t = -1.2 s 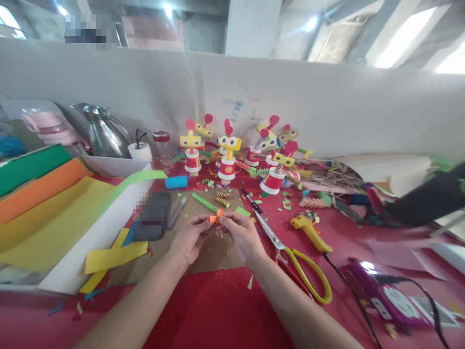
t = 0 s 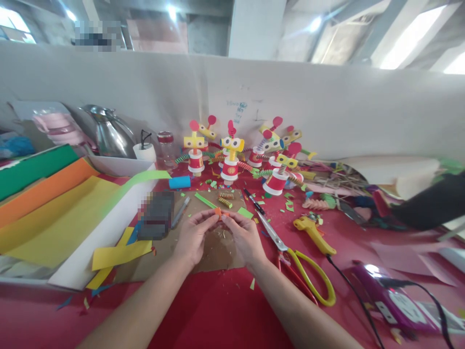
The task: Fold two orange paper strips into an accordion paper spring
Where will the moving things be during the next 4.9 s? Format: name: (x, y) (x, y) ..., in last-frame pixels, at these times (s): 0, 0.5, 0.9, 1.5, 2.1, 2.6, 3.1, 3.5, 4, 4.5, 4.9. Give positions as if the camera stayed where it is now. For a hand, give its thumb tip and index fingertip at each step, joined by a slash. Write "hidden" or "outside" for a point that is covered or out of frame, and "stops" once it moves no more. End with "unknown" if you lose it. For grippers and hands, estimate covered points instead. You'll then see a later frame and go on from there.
orange folded paper spring: (219, 212) (218, 214) (222, 215) (224, 215) (221, 213) (220, 213) (217, 216) (217, 223) stops
left hand: (220, 216)/(218, 211) (220, 218)/(217, 211) (222, 219)/(218, 217) (222, 220)/(218, 220) (219, 216)/(216, 216) (223, 218)/(223, 213) (219, 218)/(220, 216) (219, 222)/(216, 220) stops
right hand: (224, 215)/(219, 213) (221, 217)/(218, 214) (222, 217)/(219, 221) (224, 219)/(221, 221) (222, 220)/(217, 219) (222, 220)/(221, 213) (220, 224)/(220, 213) (219, 226)/(215, 222) (220, 225)/(214, 220) stops

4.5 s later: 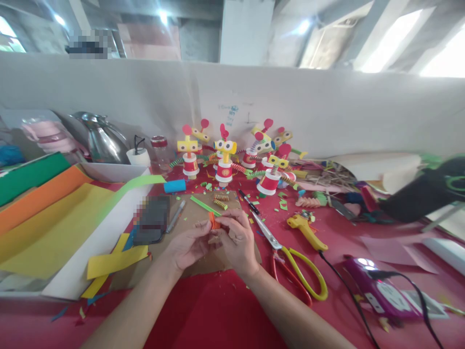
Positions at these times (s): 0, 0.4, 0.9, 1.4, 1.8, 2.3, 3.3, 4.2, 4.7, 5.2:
orange folded paper spring: (214, 222) (212, 222) (205, 212) (208, 214) (212, 216) (216, 219) (214, 218) (214, 220) (209, 215) (207, 213)
yellow hot glue gun: (302, 227) (302, 227) (303, 225) (304, 223) (277, 237) (254, 238) (243, 256) (240, 258) (306, 225) (304, 238)
left hand: (211, 221)/(211, 222) (212, 221)/(210, 220) (203, 215)/(202, 210) (204, 217)/(208, 210) (207, 219)/(210, 215) (212, 224)/(211, 221) (212, 221)/(213, 215) (214, 221)/(213, 216) (208, 216)/(209, 212) (211, 216)/(211, 214)
right hand: (219, 225)/(213, 220) (218, 225)/(210, 219) (274, 215)/(274, 216) (307, 231)/(306, 228) (267, 242)/(266, 256) (248, 248)/(253, 267) (243, 265)/(240, 259) (252, 265)/(240, 253) (306, 231)/(309, 231) (252, 224)/(247, 216)

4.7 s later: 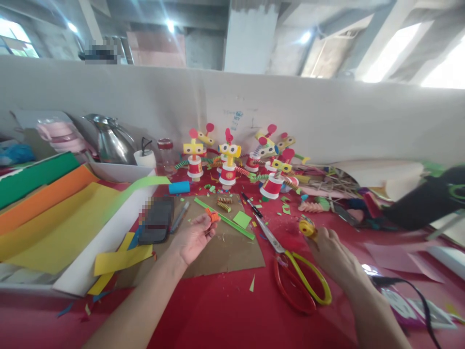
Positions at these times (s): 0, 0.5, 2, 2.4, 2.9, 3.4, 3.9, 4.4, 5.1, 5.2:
orange folded paper spring: (213, 217) (211, 216) (224, 226) (223, 228) (219, 228) (220, 227) (223, 217) (221, 226) stops
yellow hot glue gun: (309, 230) (307, 242) stops
left hand: (212, 219)/(213, 215) (216, 218)/(215, 216) (221, 226)/(222, 223) (221, 228)/(222, 224) (221, 227)/(222, 223) (222, 224)/(222, 220) (224, 222)/(222, 213) (225, 229)/(225, 222) stops
right hand: (309, 237)/(311, 236) (256, 227)/(251, 220) (227, 224)/(225, 222) (225, 225)/(224, 224) (222, 224)/(221, 225) (225, 221)/(223, 221) (227, 223)/(225, 216) (225, 231)/(223, 223) (225, 231)/(223, 220) (225, 232)/(226, 220)

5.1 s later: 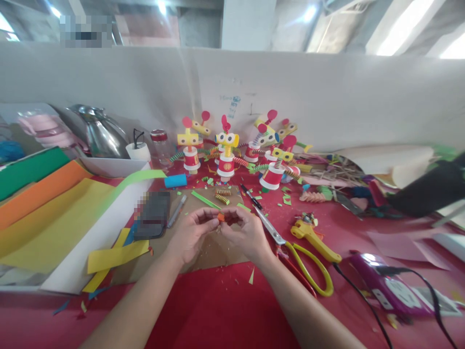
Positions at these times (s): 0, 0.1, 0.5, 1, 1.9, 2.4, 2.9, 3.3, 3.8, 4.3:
orange folded paper spring: (221, 218) (221, 219) (214, 214) (206, 209) (207, 208) (208, 209) (210, 209) (208, 210) (211, 216) (223, 230)
red and yellow handled scissors: (283, 243) (283, 243) (283, 243) (281, 245) (244, 252) (245, 250) (245, 252) (277, 243) stops
left hand: (221, 221)/(220, 213) (222, 223)/(222, 213) (214, 217)/(213, 211) (204, 211)/(203, 205) (202, 214)/(199, 201) unknown
right hand: (223, 224)/(220, 214) (222, 225)/(223, 214) (248, 238)/(244, 224) (298, 268)/(293, 249) (258, 272)/(250, 242) (256, 266)/(249, 240) (258, 267)/(248, 242) (282, 256)/(284, 242) (228, 241)/(224, 214) (226, 230)/(215, 225)

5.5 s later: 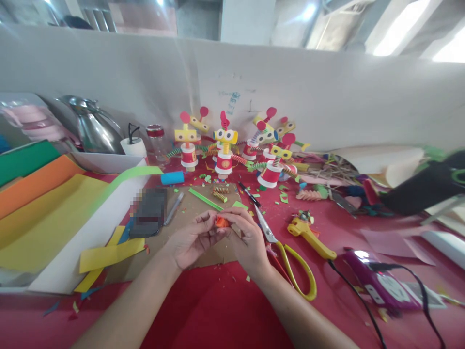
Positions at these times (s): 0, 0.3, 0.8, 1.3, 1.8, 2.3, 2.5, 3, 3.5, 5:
orange folded paper spring: (222, 223) (222, 223) (213, 213) (213, 211) (215, 213) (216, 214) (216, 214) (215, 215) (214, 215) (195, 216)
yellow hot glue gun: (305, 232) (305, 232) (301, 230) (314, 224) (272, 250) (257, 256) (251, 260) (245, 271) (245, 270) (310, 238)
left hand: (216, 217)/(214, 218) (218, 223)/(214, 220) (210, 215)/(211, 208) (208, 214)/(210, 204) (211, 215)/(212, 204) (213, 218)/(213, 205) (213, 218)/(213, 205) (213, 219)/(212, 207) (213, 218)/(213, 208) (198, 216)/(203, 219)
right hand: (222, 225)/(216, 218) (223, 225)/(214, 217) (293, 227)/(290, 218) (316, 235)/(314, 230) (260, 265)/(256, 266) (253, 267)/(246, 256) (251, 269)/(242, 260) (251, 270)/(242, 262) (255, 269)/(245, 262) unknown

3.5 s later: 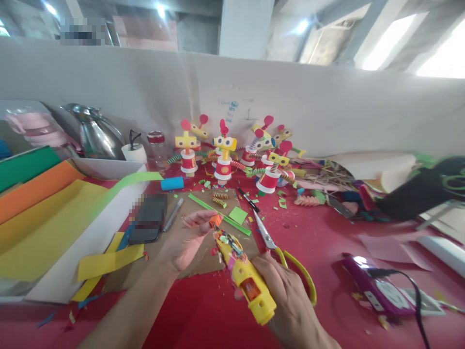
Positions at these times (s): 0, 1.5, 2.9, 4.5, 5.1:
orange folded paper spring: (215, 221) (195, 222) hidden (194, 219) (193, 220)
yellow hot glue gun: (246, 276) (310, 244) stops
left hand: (213, 224)/(213, 214) (198, 222)/(203, 224) (203, 235)/(200, 225) (192, 227)/(196, 207) (194, 224)/(198, 210)

